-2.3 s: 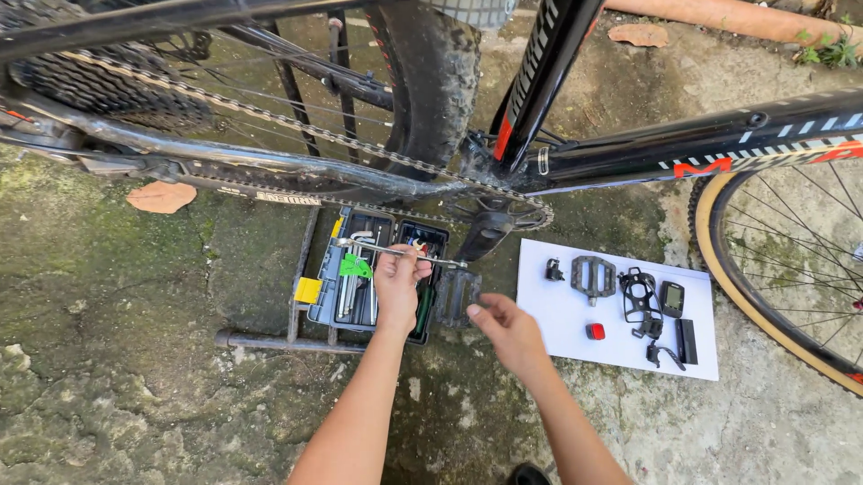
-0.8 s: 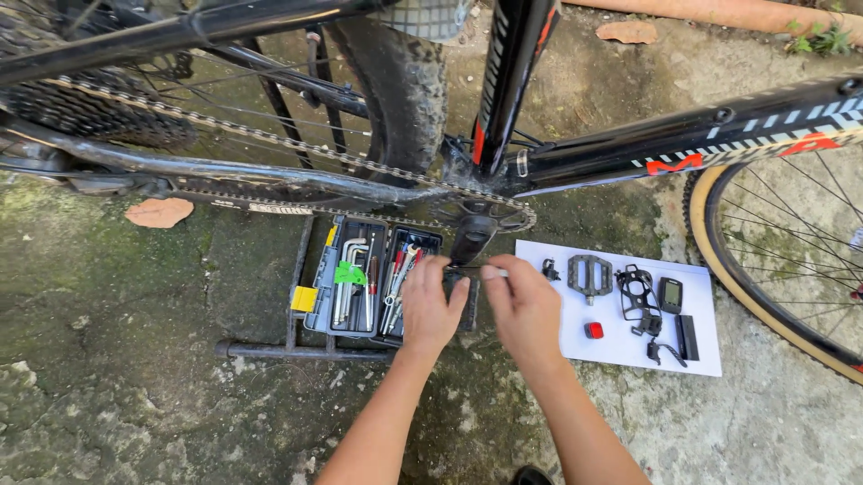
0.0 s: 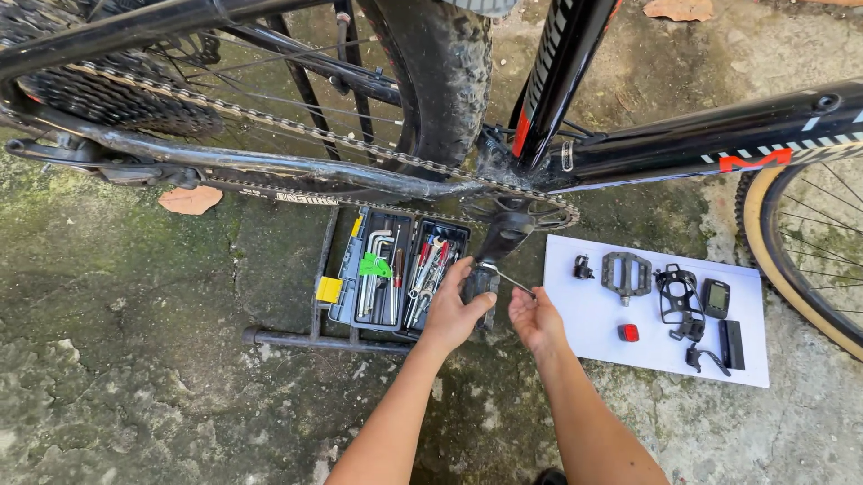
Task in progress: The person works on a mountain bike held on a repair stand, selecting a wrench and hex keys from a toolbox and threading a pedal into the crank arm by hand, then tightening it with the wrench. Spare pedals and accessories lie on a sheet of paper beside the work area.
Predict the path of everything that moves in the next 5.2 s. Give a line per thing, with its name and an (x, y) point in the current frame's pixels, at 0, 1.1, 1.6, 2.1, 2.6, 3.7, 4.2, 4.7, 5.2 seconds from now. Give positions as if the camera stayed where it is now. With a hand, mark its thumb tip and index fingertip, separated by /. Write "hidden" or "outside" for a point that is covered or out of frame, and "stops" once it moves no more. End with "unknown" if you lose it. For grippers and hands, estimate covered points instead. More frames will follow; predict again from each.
silver combination wrench: (510, 279) (418, 250) (426, 252) (448, 252) (505, 270) (529, 277) (583, 299) (431, 248) (429, 256)
left hand: (492, 298)/(468, 259) (433, 244)/(434, 243) (432, 246)/(435, 246) (467, 253)/(463, 253) (503, 273)/(498, 265) (443, 266)/(455, 261) (548, 309)/(549, 285) (444, 242)/(442, 241) (428, 246)/(429, 246)
right hand: (544, 283)/(533, 283) (517, 278)/(526, 267) (474, 318)/(491, 290) (473, 322)/(486, 291) (491, 269)/(502, 259) (582, 276)/(566, 275) (629, 281)/(631, 283) (565, 271)/(565, 262) (500, 317)/(507, 298)

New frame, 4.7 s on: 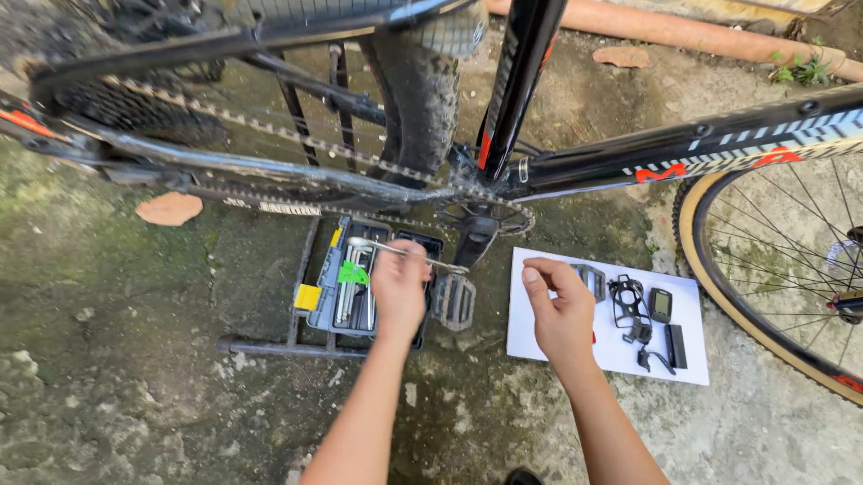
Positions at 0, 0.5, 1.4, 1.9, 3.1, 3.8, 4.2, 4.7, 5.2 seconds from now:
silver combination wrench: (407, 255) (405, 265) (459, 262) (451, 282) (431, 267) hidden hidden hidden hidden
left hand: (419, 249)/(417, 249) (404, 256)/(405, 256) (467, 265)/(462, 263) (465, 288)/(446, 269) (419, 247)/(415, 244) (613, 95)/(613, 68) (556, 87)/(558, 21) (527, 97)/(544, 39) (541, 106)/(553, 48)
right hand: (526, 272)/(526, 265) (470, 321)/(477, 304) (480, 296)/(510, 255) (456, 280)/(468, 275) (459, 277)/(465, 277) (452, 292)/(458, 273) (456, 285)/(461, 257) (478, 302)/(478, 295) (462, 288)/(463, 279)

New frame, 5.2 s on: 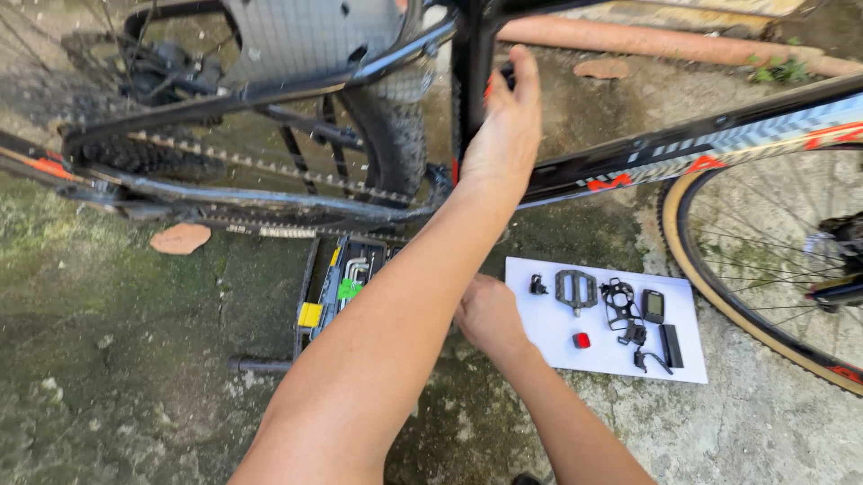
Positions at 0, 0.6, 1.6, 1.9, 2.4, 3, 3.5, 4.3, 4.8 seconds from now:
silver combination wrench: hidden hidden hidden hidden hidden (434, 278) (432, 285) (464, 286) (511, 291)
left hand: (508, 128)/(514, 76) (502, 135)/(509, 80) (502, 138)/(509, 81) (504, 145)/(506, 96) (549, 169)/(557, 126) (424, 271)/(420, 265) (420, 307)/(405, 287) (433, 304)/(411, 290) (417, 311)/(406, 296)
right hand: (450, 298)/(451, 289) (439, 290)/(446, 284) (442, 290)/(445, 280) (445, 298)/(451, 295) (454, 279)/(455, 270) (446, 284)/(452, 280) (445, 293)/(452, 285) (478, 287)/(486, 281) (523, 290)/(529, 283)

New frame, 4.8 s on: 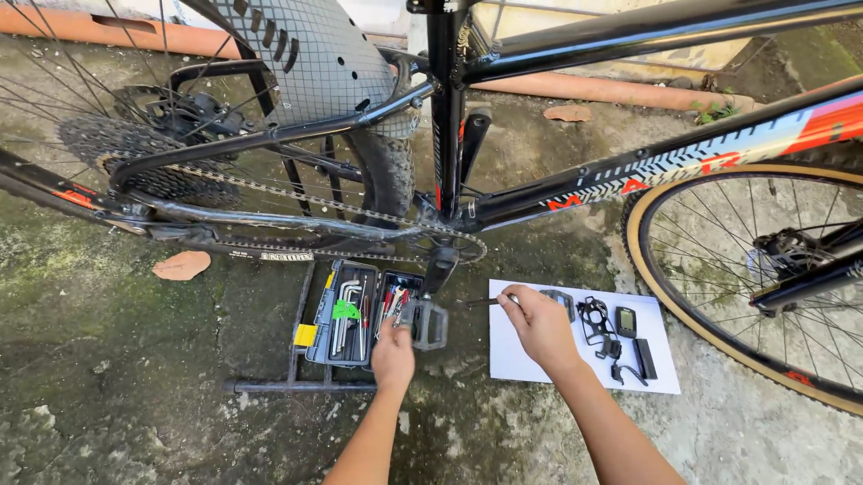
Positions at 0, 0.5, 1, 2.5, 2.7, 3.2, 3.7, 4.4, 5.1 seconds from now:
silver combination wrench: (491, 302) (511, 313) (518, 320) (475, 325) (472, 329) (487, 343) (478, 353) (493, 332) (505, 309)
dark grey platform pedal: (558, 304) (558, 304) (558, 304) (558, 304) (558, 304) (558, 304) (555, 306) (558, 306) (569, 273)
left hand: (407, 328)/(397, 315) (428, 360)/(441, 322) (398, 362)/(390, 350) (476, 338)/(483, 338) (473, 335)/(479, 335) (486, 349)/(489, 348) (478, 359)/(481, 359) (491, 339)/(495, 338) (505, 319)/(511, 316)
right hand: (502, 300)/(507, 294) (521, 311)/(525, 304) (528, 318)/(532, 312) (486, 385)/(486, 370) (496, 373)/(500, 367) (533, 347)/(537, 340) (528, 331)/(544, 319) (547, 325)/(547, 320) (553, 298)/(550, 286)

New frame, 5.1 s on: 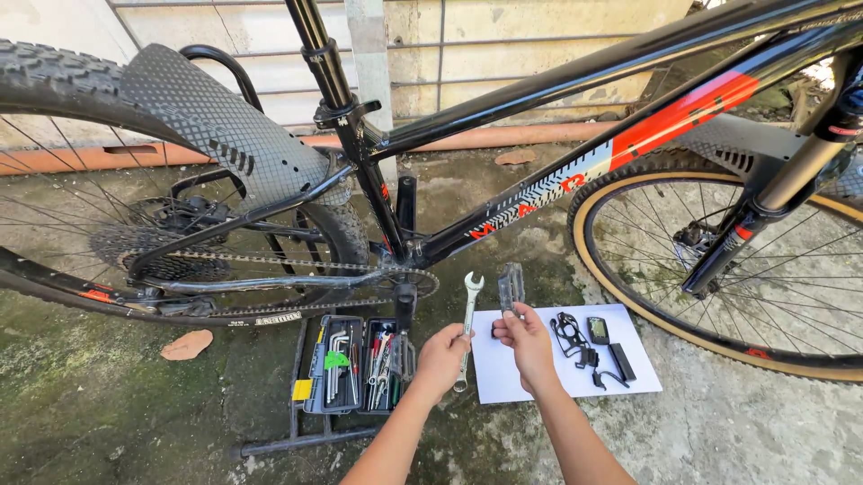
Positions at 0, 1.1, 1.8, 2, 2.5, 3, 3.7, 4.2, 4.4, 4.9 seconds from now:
silver combination wrench: (467, 330) (472, 292) (472, 225) (477, 182) (482, 86) outside outside outside (483, 14) outside
dark grey platform pedal: (511, 288) (515, 262) (514, 190) (519, 127) outside outside outside outside outside outside
left hand: (467, 338)/(473, 335) (469, 303)/(476, 301) (469, 235)/(482, 239) (474, 189)/(488, 196) (485, 89)/(497, 96) (523, 3)/(528, 8) outside outside outside outside
right hand: (509, 314)/(507, 305) (521, 306)/(519, 298) (512, 282)/(503, 276) (510, 235)/(502, 231) (501, 117)/(494, 118) (539, 4)/(519, 22) outside outside outside/(459, 21) outside

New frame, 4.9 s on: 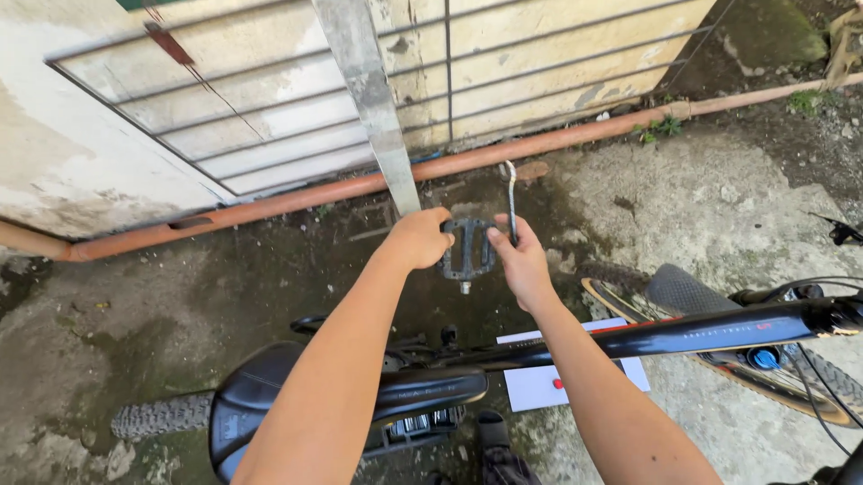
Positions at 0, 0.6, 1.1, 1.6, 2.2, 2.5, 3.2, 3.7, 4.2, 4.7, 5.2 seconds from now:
silver combination wrench: (512, 216) (478, 225) (464, 210) (436, 177) (425, 196) (421, 201) (406, 234) (417, 225) (484, 221) (565, 210) (475, 277)
dark grey platform pedal: (467, 249) (453, 262) (452, 262) (450, 284) (449, 299) stops
left hand: (450, 242)/(446, 223) (442, 247)/(440, 217) (472, 215)/(459, 223) (441, 162)/(432, 180) (430, 181)/(422, 199) (428, 186)/(420, 202) (415, 222)/(405, 235) (428, 219)/(421, 221) (480, 231)/(481, 230) (570, 218)/(562, 208) (473, 265)/(468, 254)
right hand: (491, 233)/(494, 219) (471, 249)/(469, 238) (452, 242)/(453, 232) (459, 282)/(463, 268) (456, 294)/(457, 279) (456, 297)/(457, 284) (454, 298)/(452, 284) (456, 299)/(451, 286) (442, 294)/(437, 287) (458, 304)/(445, 286) (463, 280)/(451, 278)

